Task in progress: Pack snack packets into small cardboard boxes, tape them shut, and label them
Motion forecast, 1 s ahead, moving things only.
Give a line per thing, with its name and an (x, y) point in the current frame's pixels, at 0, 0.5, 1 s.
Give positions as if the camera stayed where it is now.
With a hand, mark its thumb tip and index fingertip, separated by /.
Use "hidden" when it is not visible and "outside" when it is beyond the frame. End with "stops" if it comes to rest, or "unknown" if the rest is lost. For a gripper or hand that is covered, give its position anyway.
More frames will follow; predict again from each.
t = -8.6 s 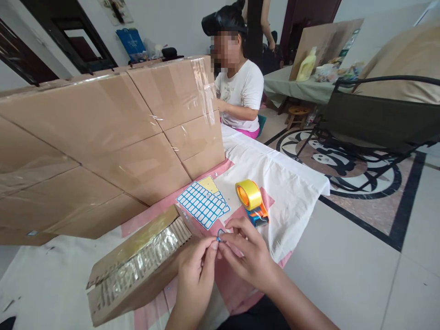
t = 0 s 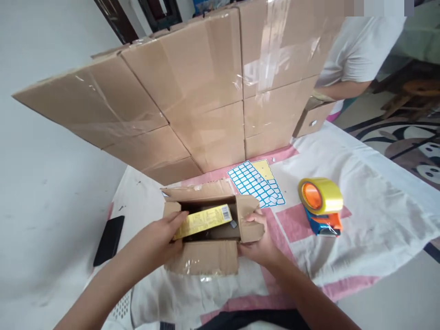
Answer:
yellow snack carton: (203, 221) (198, 228) hidden

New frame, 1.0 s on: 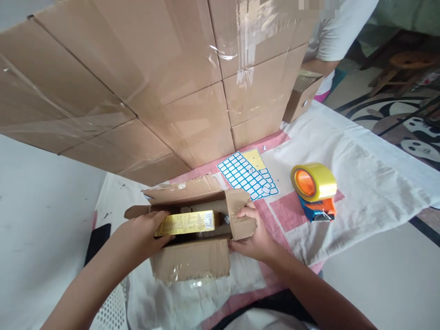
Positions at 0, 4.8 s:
small cardboard box with torn corrugated flaps: (192, 229) (207, 218)
tape dispenser with yellow roll: (313, 190) (322, 216)
right hand: (227, 238)/(238, 217) (368, 212)/(328, 215)

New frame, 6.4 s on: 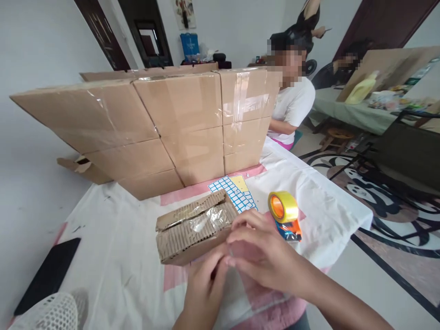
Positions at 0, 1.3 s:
strip of clear tape: (230, 255) (172, 224)
left hand: (226, 257)/(230, 245) (174, 255)/(177, 247)
right hand: (235, 259)/(233, 247) (173, 209)/(170, 202)

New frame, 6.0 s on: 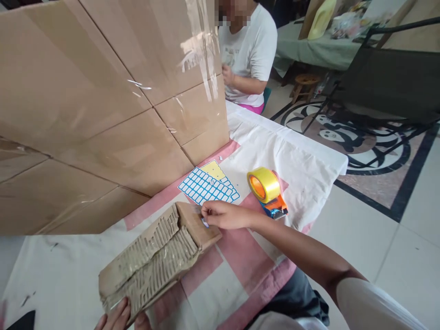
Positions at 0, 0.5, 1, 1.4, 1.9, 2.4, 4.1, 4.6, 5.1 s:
small cardboard box with torn corrugated flaps: (157, 261) (158, 244) (295, 131) (285, 128) (241, 106) stops
small cardboard box with taped flaps: hidden hidden hidden hidden hidden outside hidden (131, 286) (137, 288)
colorful snack bag: hidden hidden hidden hidden hidden hidden outside outside (72, 276)
small blue-edged label: (205, 222) hidden hidden hidden (242, 117) stops
right hand: (205, 221)/(207, 219) (208, 250)/(200, 227) (322, 181)/(322, 155) (284, 164)/(290, 146) (240, 137)/(240, 140) (64, 281)/(64, 281) unknown

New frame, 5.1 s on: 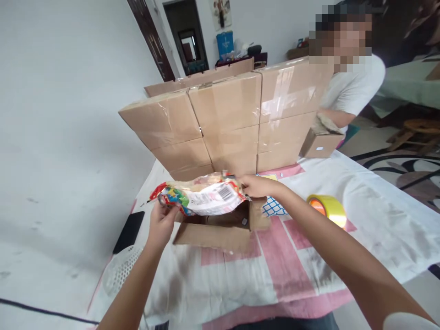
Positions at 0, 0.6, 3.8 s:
small cardboard box with taped flaps: (217, 225) (222, 218) (230, 226)
colorful snack bag: (203, 195) (223, 210) (228, 214)
left hand: (180, 203)/(177, 198) (205, 208)/(205, 193) (202, 220)/(205, 208)
right hand: (236, 196)/(235, 198) (236, 190)/(230, 183) (258, 238)/(251, 214)

